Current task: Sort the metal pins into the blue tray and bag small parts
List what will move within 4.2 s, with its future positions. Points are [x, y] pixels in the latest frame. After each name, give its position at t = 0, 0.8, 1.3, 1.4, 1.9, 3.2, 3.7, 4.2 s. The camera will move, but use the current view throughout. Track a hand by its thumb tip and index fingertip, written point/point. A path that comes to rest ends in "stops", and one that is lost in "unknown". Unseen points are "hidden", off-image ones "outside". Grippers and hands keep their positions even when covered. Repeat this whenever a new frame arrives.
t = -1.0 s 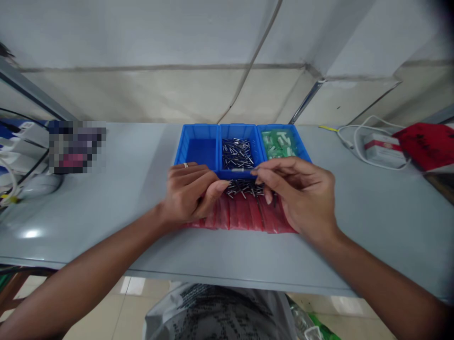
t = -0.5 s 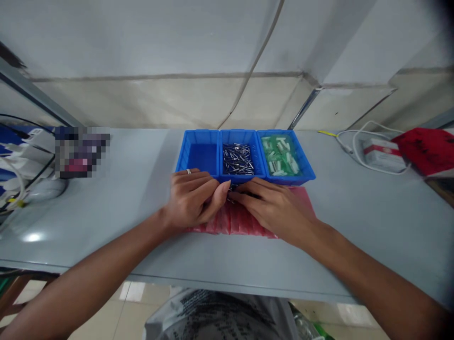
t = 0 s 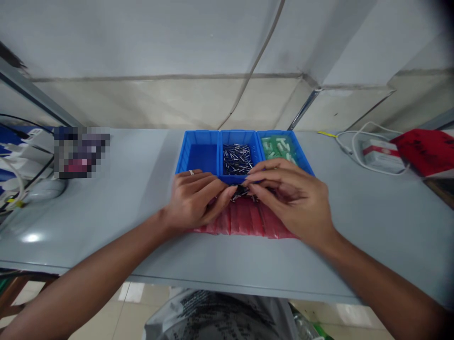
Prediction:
small metal pin: [243, 184] [242, 186] [241, 186] [239, 186] [245, 172] hidden hidden hidden
small metal pin: hidden hidden hidden hidden hidden hidden [243, 186] [247, 173]
left hand: [232, 190]/[221, 197] [234, 188]/[230, 186] [234, 190]/[227, 190] [236, 192]/[229, 188] [224, 182]/[221, 192] [231, 189]/[229, 190] [237, 189]/[233, 186] [224, 182]/[223, 188]
right hand: [255, 185]/[246, 179] [254, 190]/[259, 181] [255, 191]/[259, 183] [256, 191]/[261, 182] [263, 176]/[264, 166] [245, 198]/[234, 200] [255, 189]/[251, 184] [262, 177]/[263, 167]

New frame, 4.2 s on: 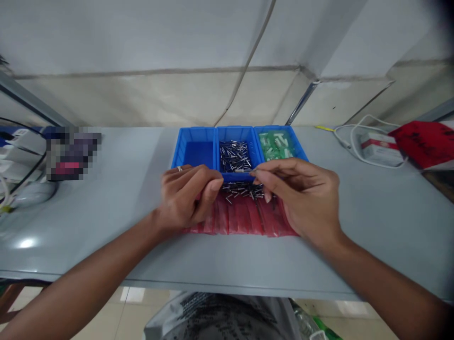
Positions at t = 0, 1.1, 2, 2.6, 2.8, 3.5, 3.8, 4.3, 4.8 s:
small metal pin: hidden [247, 179] [236, 181] [240, 184] [239, 187] hidden hidden hidden hidden
small metal pin: hidden hidden hidden hidden hidden hidden hidden [249, 167] [245, 190]
left hand: [220, 181]/[219, 186] [233, 193]/[241, 185] [230, 185]/[228, 185] [235, 191]/[230, 185] [230, 188]/[225, 189] [221, 178]/[226, 170] [227, 182]/[229, 169] [232, 195]/[233, 183] [231, 196]/[239, 190]
right hand: [259, 174]/[259, 164] [257, 176]/[254, 165] [247, 194]/[248, 180] [254, 188]/[258, 180] [253, 188]/[255, 181] [248, 194]/[233, 190] [253, 181]/[246, 182] [260, 171]/[249, 164] [244, 198]/[254, 180]

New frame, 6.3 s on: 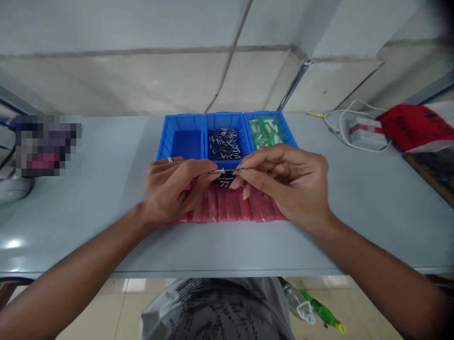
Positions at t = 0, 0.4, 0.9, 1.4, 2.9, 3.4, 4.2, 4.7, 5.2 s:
left hand: [216, 174]/[215, 170] [206, 168]/[197, 186] [209, 169]/[192, 192] [214, 173]/[209, 180] [221, 179]/[216, 178] [218, 177]/[211, 181] [219, 183]/[211, 181] [223, 187]/[212, 185] [204, 177]/[205, 185]
right hand: [243, 176]/[245, 166] [252, 157]/[245, 140] [235, 184]/[219, 181] [234, 178]/[223, 177] [236, 178]/[233, 168] [235, 181]/[227, 172] [237, 181]/[237, 172] [237, 179]/[239, 172] [239, 174]/[225, 167]

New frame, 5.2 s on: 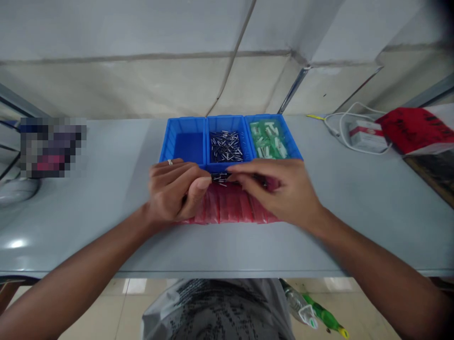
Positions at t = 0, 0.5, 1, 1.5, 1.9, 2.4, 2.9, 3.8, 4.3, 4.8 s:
small metal pin: hidden [219, 176] [228, 171] [226, 176] [226, 175] [227, 177] hidden hidden hidden hidden
left hand: [206, 179]/[208, 187] [214, 178]/[212, 184] [217, 174]/[215, 172] [224, 184]/[217, 176] [219, 178]/[214, 177] [220, 181]/[214, 180] [189, 162]/[199, 178] [195, 139]/[213, 151] [189, 130]/[208, 143] [181, 124]/[201, 143]
right hand: [240, 176]/[227, 170] [238, 181]/[219, 179] [243, 176]/[240, 168] [241, 178]/[240, 170] [243, 179]/[242, 169] [241, 180]/[242, 174] [249, 167]/[241, 150] [204, 186]/[199, 185] unknown

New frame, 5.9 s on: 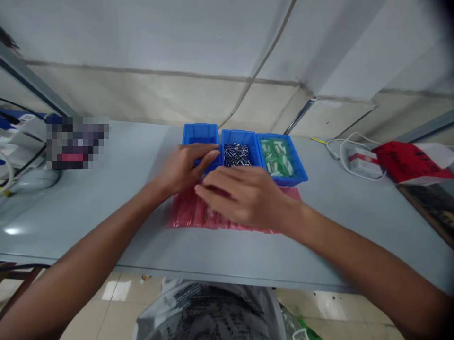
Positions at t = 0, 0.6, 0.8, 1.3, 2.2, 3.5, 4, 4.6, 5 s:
small metal pin: hidden [257, 161] [248, 171] [240, 182] [241, 182] hidden hidden hidden hidden
small metal pin: hidden hidden hidden hidden hidden [240, 184] [255, 172] [242, 185] [256, 172]
right hand: [213, 188]/[205, 193] [266, 167]/[261, 160] [258, 173]/[259, 170] [251, 184]/[253, 177] [252, 188]/[255, 182] [252, 185]/[242, 178] [262, 174]/[255, 171] [254, 188]/[257, 183] [271, 173]/[275, 168]

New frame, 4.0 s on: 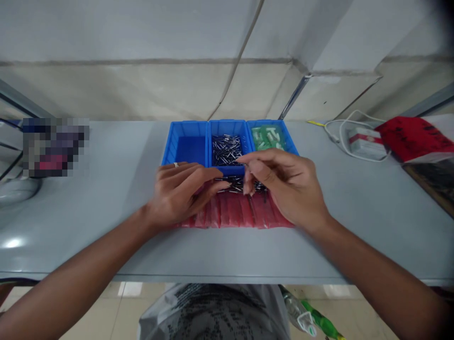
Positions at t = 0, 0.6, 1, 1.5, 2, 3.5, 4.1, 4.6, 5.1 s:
small metal pin: [241, 163] [228, 180] [241, 164] [232, 174] [228, 172] hidden hidden hidden hidden
left hand: [228, 187]/[221, 180] [221, 186]/[214, 188] [191, 142]/[192, 139] [217, 175]/[220, 158] [211, 176]/[208, 186] [222, 182]/[221, 175] [221, 181]/[220, 179] [219, 179]/[215, 181] [214, 168]/[217, 160]
right hand: [249, 166]/[240, 162] [240, 182]/[243, 176] [258, 163]/[262, 157] [248, 175]/[249, 169] [244, 174]/[244, 165] [247, 180]/[252, 176] [243, 182]/[248, 176] [243, 180]/[249, 172] [240, 184]/[229, 178]

